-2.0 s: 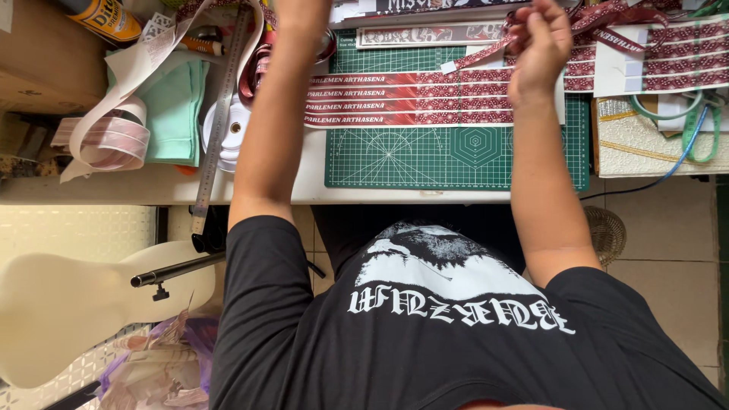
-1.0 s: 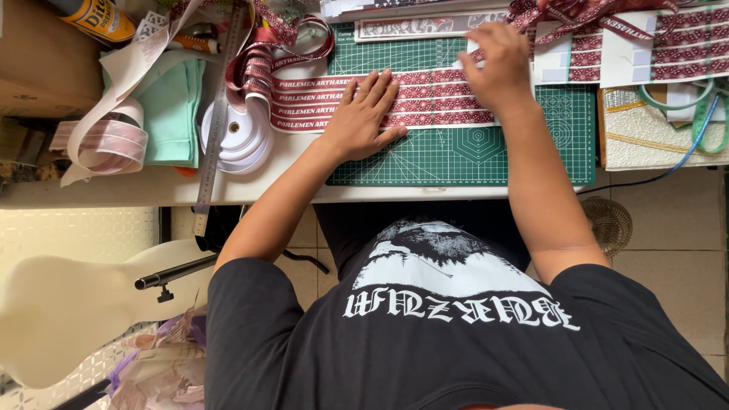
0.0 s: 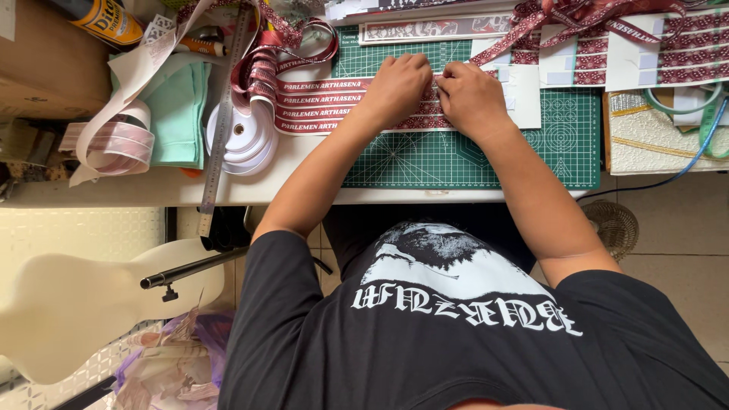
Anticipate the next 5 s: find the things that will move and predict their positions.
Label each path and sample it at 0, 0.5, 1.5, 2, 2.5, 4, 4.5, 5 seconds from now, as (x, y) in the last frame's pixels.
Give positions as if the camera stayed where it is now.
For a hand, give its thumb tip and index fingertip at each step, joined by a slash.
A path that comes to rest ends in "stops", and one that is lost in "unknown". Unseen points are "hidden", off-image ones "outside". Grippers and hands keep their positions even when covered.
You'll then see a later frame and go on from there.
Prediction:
left hand: (421, 84)/(423, 82) (420, 112)/(424, 108) (422, 169)/(420, 166) (414, 118)/(414, 110) (425, 63)/(434, 48) unknown
right hand: (440, 90)/(439, 85) (438, 108)/(442, 76) (442, 110)/(441, 71) (446, 97)/(449, 60) (444, 48)/(436, 48) (447, 57)/(442, 44) stops

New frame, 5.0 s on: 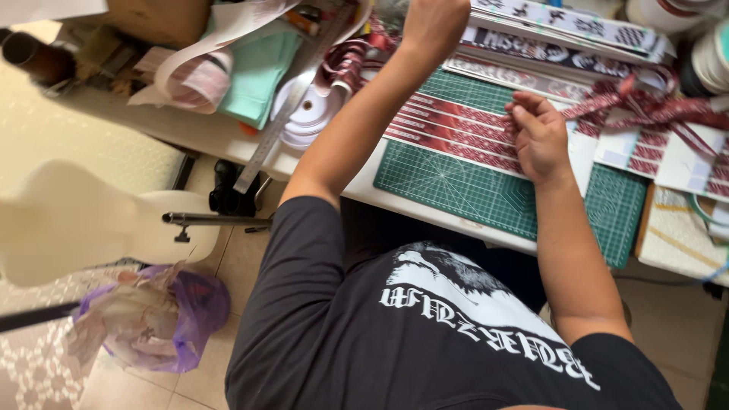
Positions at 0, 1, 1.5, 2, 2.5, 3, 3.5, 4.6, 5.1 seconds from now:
white paper sheet with four maroon lanyard strips: (461, 129) (475, 131) (476, 131) (486, 129) (486, 129) (486, 129) (486, 129) (486, 129) (480, 128)
right hand: (519, 109)/(519, 96) (564, 152)/(577, 136) (567, 140)/(571, 138) (566, 139)/(578, 127) (532, 205)/(558, 166) (526, 202)/(557, 165) (527, 200)/(556, 161) (543, 159)/(555, 139) (542, 158)/(554, 150)

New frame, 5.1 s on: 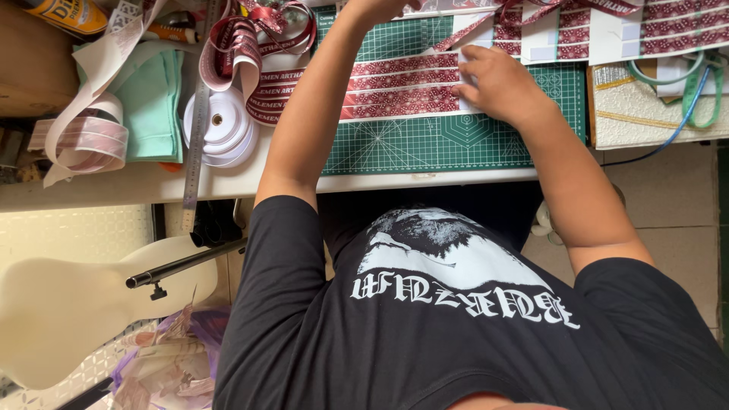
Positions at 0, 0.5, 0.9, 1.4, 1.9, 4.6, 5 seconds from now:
white paper sheet with four maroon lanyard strips: (376, 90) (373, 94) (353, 116) stops
right hand: (455, 93)/(465, 78) (458, 67)/(474, 27) (423, 37)/(421, 34) (415, 59)/(406, 56) (413, 49)/(402, 46) (389, 77)/(388, 45) (393, 79)/(391, 80)

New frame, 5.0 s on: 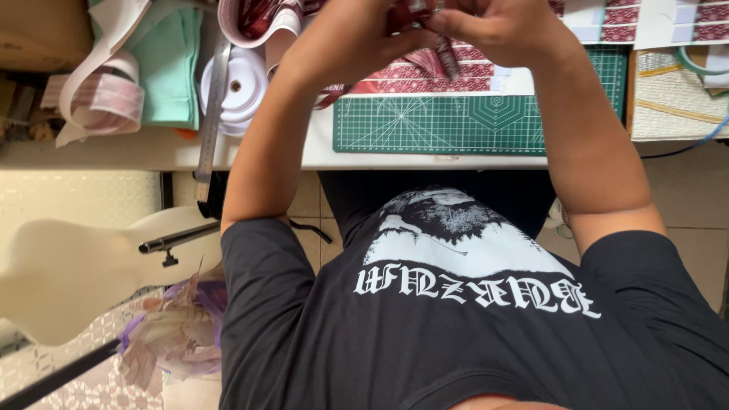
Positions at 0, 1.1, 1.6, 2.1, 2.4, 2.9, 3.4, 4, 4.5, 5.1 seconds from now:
maroon printed lanyard strap: (416, 20) (426, 43) (472, 75) (405, 125) (406, 129) (389, 110) (350, 104) (296, 103) (286, 99) (354, 88)
left hand: (425, 39)/(412, 19) (264, 22)/(267, 36) (472, 97)/(476, 31) (506, 66)/(500, 66) (479, 75)/(460, 93) (454, 79)/(439, 92) (448, 76)/(435, 90) (436, 70)/(426, 81) (422, 64)/(414, 74) (462, 72)/(451, 82)
right hand: (438, 26)/(434, 30) (699, 62)/(683, 82) (516, 81)/(510, 82) (503, 52)/(505, 50) (518, 66)/(519, 66) (557, 69)/(560, 73) (608, 65)/(612, 67) (675, 57)/(677, 71) (699, 54)/(696, 62) (480, 70)/(478, 56)

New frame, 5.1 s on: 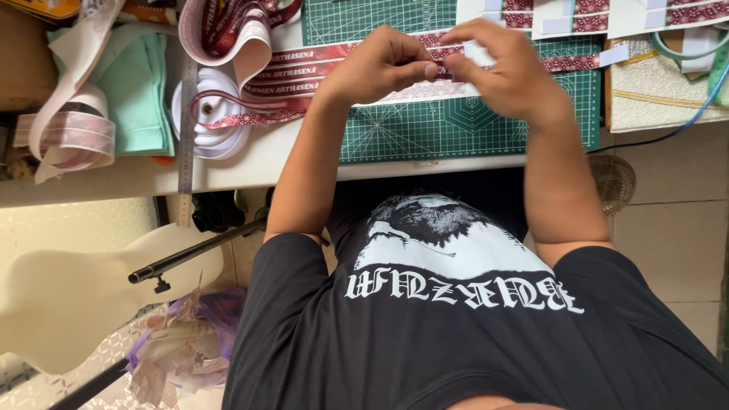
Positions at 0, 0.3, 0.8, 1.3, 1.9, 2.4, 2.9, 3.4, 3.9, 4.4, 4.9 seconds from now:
maroon printed lanyard strap: (330, 95) (373, 82) (395, 71) (431, 67) (429, 50) (456, 50) (497, 47) (542, 43) (526, 49) (480, 56) (518, 41)
left hand: (438, 72)/(429, 82) (441, 72)/(428, 83) (434, 68)/(424, 79) (427, 68)/(418, 80) (435, 51)/(427, 66) (423, 54)/(413, 69) (414, 56)/(407, 68) (404, 55)/(396, 64) (440, 59)/(425, 74) (416, 62)/(405, 72) (408, 55)/(400, 63)
right hand: (457, 67)/(454, 53) (445, 60)/(448, 69) (496, 52)/(498, 61) (540, 43)/(545, 52) (433, 45)/(432, 58) (484, 44)/(487, 55) (533, 40)/(538, 53) (586, 37)/(586, 46) (433, 61)/(429, 60) (491, 55)/(493, 60) (565, 33)/(569, 48)

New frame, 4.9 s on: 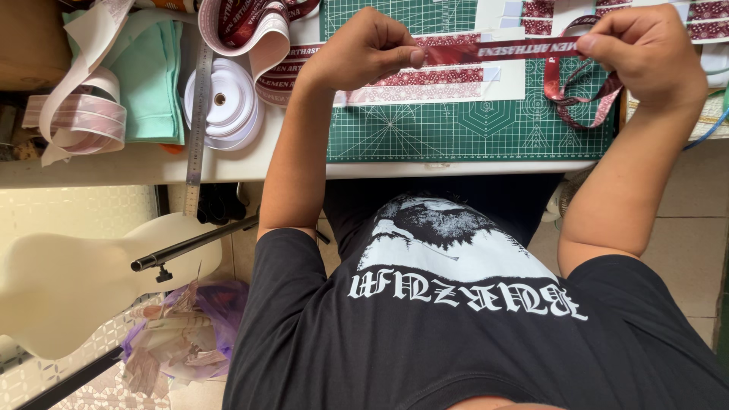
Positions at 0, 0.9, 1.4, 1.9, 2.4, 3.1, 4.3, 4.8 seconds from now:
maroon printed lanyard strap: (535, 49) (549, 113) (557, 109) (558, 110) (559, 111) (520, 122) (478, 134) (478, 82)
left hand: (425, 58)/(416, 66) (428, 59)/(418, 67) (418, 56)/(407, 64) (412, 51)/(404, 62) (401, 49)/(395, 61) (448, 54)/(457, 33) (411, 64)/(400, 68) (376, 56)/(371, 60)
right hand: (582, 43)/(585, 57) (482, 59)/(480, 66) (534, 52)/(533, 62) (565, 46)/(562, 59) (548, 80)/(554, 54) (459, 48)/(459, 35) (512, 53)/(510, 53) (534, 42)/(534, 45)

